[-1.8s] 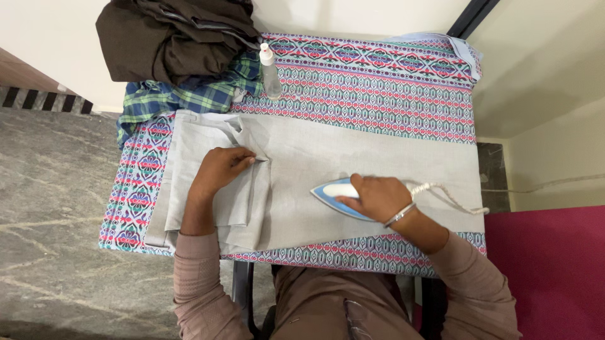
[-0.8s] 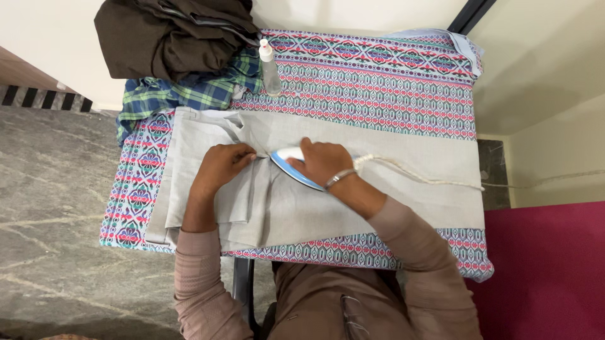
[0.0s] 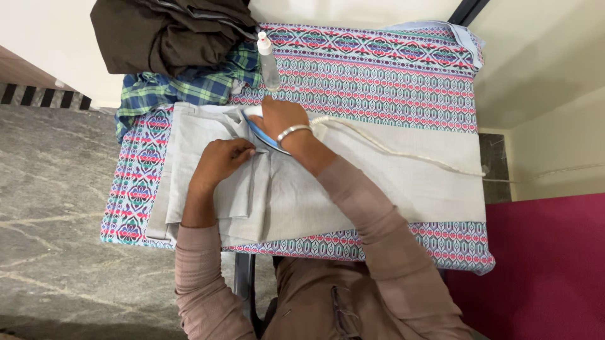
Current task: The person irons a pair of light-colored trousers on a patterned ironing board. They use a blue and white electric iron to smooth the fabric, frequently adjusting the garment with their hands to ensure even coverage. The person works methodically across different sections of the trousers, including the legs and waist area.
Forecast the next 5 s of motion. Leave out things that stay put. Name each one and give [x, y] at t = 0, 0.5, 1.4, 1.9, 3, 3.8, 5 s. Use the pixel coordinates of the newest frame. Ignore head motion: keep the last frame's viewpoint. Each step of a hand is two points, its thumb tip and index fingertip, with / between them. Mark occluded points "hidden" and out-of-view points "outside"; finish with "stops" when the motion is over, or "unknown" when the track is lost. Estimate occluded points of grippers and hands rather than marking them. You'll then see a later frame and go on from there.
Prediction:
blue and white electric iron: [274, 128] [337, 148] [452, 129] [434, 108] [400, 70] stops
left hand: [254, 152]/[253, 149] [254, 152]/[252, 149] [255, 150]/[253, 148] [255, 151]/[253, 149] [253, 151]/[253, 148] [252, 150]/[244, 139] [304, 152]/[298, 152]
right hand: [251, 116]/[270, 109] [317, 137]/[335, 127] [440, 108]/[467, 114] [421, 86]/[446, 90] [383, 57]/[407, 46] [348, 203]/[350, 176] [315, 181]/[310, 166]

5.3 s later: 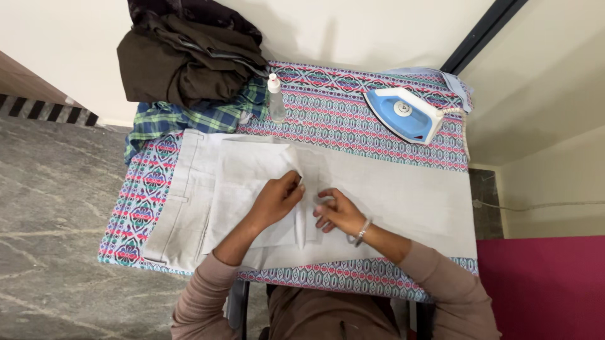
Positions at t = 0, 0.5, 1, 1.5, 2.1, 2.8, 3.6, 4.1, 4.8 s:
blue and white electric iron: [405, 113] [405, 113] [405, 113] [405, 113] [402, 111] [406, 116] [429, 58] [421, 59] [423, 59]
left hand: [304, 188]/[297, 188] [228, 172]/[225, 175] [221, 174]/[215, 179] [239, 176]/[234, 179] [314, 224]/[323, 195] [316, 225]/[324, 199] [316, 224]/[325, 198] [316, 224]/[325, 198] [312, 211]/[320, 206]
right hand: [321, 208]/[320, 195] [302, 211]/[308, 184] [322, 186]/[332, 163] [329, 169]/[334, 158] [400, 109]/[414, 90] [397, 97]/[407, 100] [439, 63]/[436, 68] [430, 62]/[430, 68] [334, 190]/[342, 175]

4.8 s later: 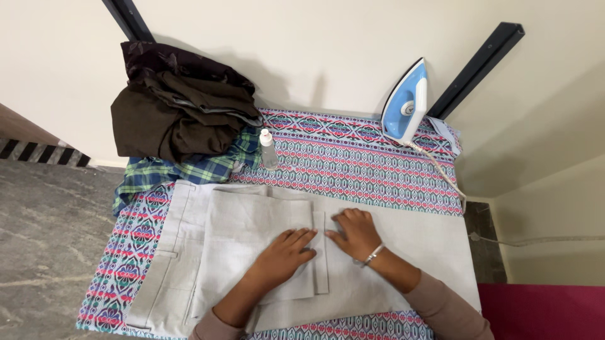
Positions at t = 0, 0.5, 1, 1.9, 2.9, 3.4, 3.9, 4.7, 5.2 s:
blue and white electric iron: [406, 106] [406, 106] [406, 106] [406, 106] [406, 106] [406, 106] [406, 106] [407, 105] [415, 123]
light grey trousers: [295, 258] [298, 256] [304, 251] [317, 248] [304, 254] stops
left hand: [304, 259]/[311, 252] [295, 255]/[308, 248] [295, 247]/[300, 230] [276, 286]/[266, 242] [304, 325]/[312, 298] [299, 331]/[308, 299] [272, 298]/[262, 258] stops
right hand: [326, 234]/[333, 217] [319, 223]/[327, 216] [398, 221]/[392, 218] [557, 228]/[567, 232] [459, 310]/[456, 293] [474, 316]/[475, 304] [377, 264]/[378, 226] [407, 116]/[424, 109] [414, 131]/[422, 119]

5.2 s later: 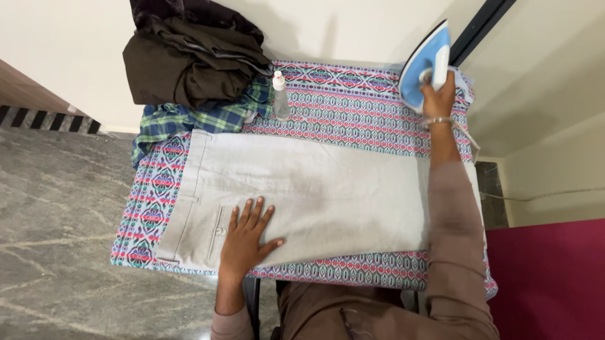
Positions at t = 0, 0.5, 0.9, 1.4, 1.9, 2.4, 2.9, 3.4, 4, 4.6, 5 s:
blue and white electric iron: [425, 72] [345, 174] [298, 183] [292, 188] [268, 183] [249, 186] [290, 169] [237, 144] [256, 151] [254, 152] [274, 139]
left hand: [283, 240]/[271, 205] [283, 245]/[270, 209] [280, 244]/[269, 210] [277, 243]/[266, 210] [276, 244]/[266, 213] [277, 246]/[266, 214] [275, 246]/[265, 223] [274, 245]/[265, 222] [272, 247]/[262, 224] [274, 245]/[264, 223] [256, 227]/[253, 207]
right hand: [423, 84]/[432, 72] [335, 185]/[347, 173] [284, 190]/[298, 175] [276, 192]/[292, 179] [254, 183]/[271, 171] [236, 188]/[251, 174] [276, 165]/[290, 154] [224, 143]/[239, 132] [239, 151]/[254, 139] [236, 155]/[247, 142] [253, 136]/[269, 126]

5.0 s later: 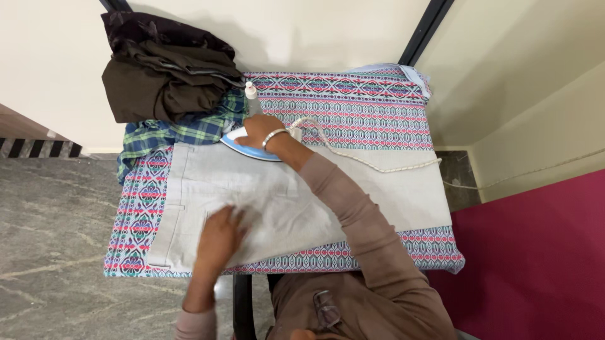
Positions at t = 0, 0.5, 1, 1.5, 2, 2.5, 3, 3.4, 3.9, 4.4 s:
blue and white electric iron: [255, 142] [310, 164] [252, 175] [230, 178] [283, 196] [237, 205] [218, 204] [208, 209] [264, 218] [247, 239]
left hand: [247, 227]/[242, 209] [200, 173]/[173, 172] [179, 172]/[170, 176] [171, 173]/[169, 176] [164, 233]/[154, 242] [160, 246]/[153, 255] [155, 247]/[152, 256] [157, 247]/[152, 256] stops
right hand: [236, 142]/[251, 131] [291, 163]/[302, 152] [235, 178]/[247, 166] [209, 184]/[223, 172] [264, 204]/[278, 190] [215, 213]/[231, 202] [194, 213]/[209, 204] [185, 222]/[199, 209] [248, 234]/[258, 217] [229, 259]/[240, 240]

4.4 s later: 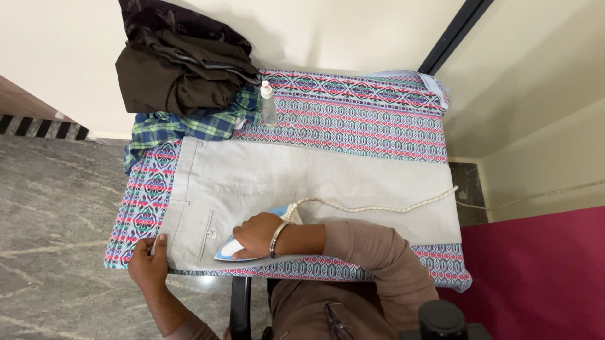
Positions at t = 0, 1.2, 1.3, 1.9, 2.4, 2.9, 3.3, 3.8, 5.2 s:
blue and white electric iron: [253, 239] [271, 239] [262, 241] [318, 232] [276, 239] [334, 224] [302, 219] [258, 220] [339, 231]
left hand: [164, 236]/[157, 244] [164, 234]/[156, 242] [164, 235]/[157, 243] [173, 234]/[161, 241] [170, 223]/[157, 237] [171, 225]/[158, 238] [172, 224]/[161, 237] [171, 227]/[159, 239] [170, 231]/[160, 251]
right hand: [234, 258]/[247, 239] [254, 258]/[265, 241] [243, 262]/[254, 244] [301, 250]/[309, 230] [258, 260]/[269, 243] [316, 238]/[325, 222] [283, 229]/[295, 216] [238, 230]/[251, 219] [320, 246]/[329, 226]

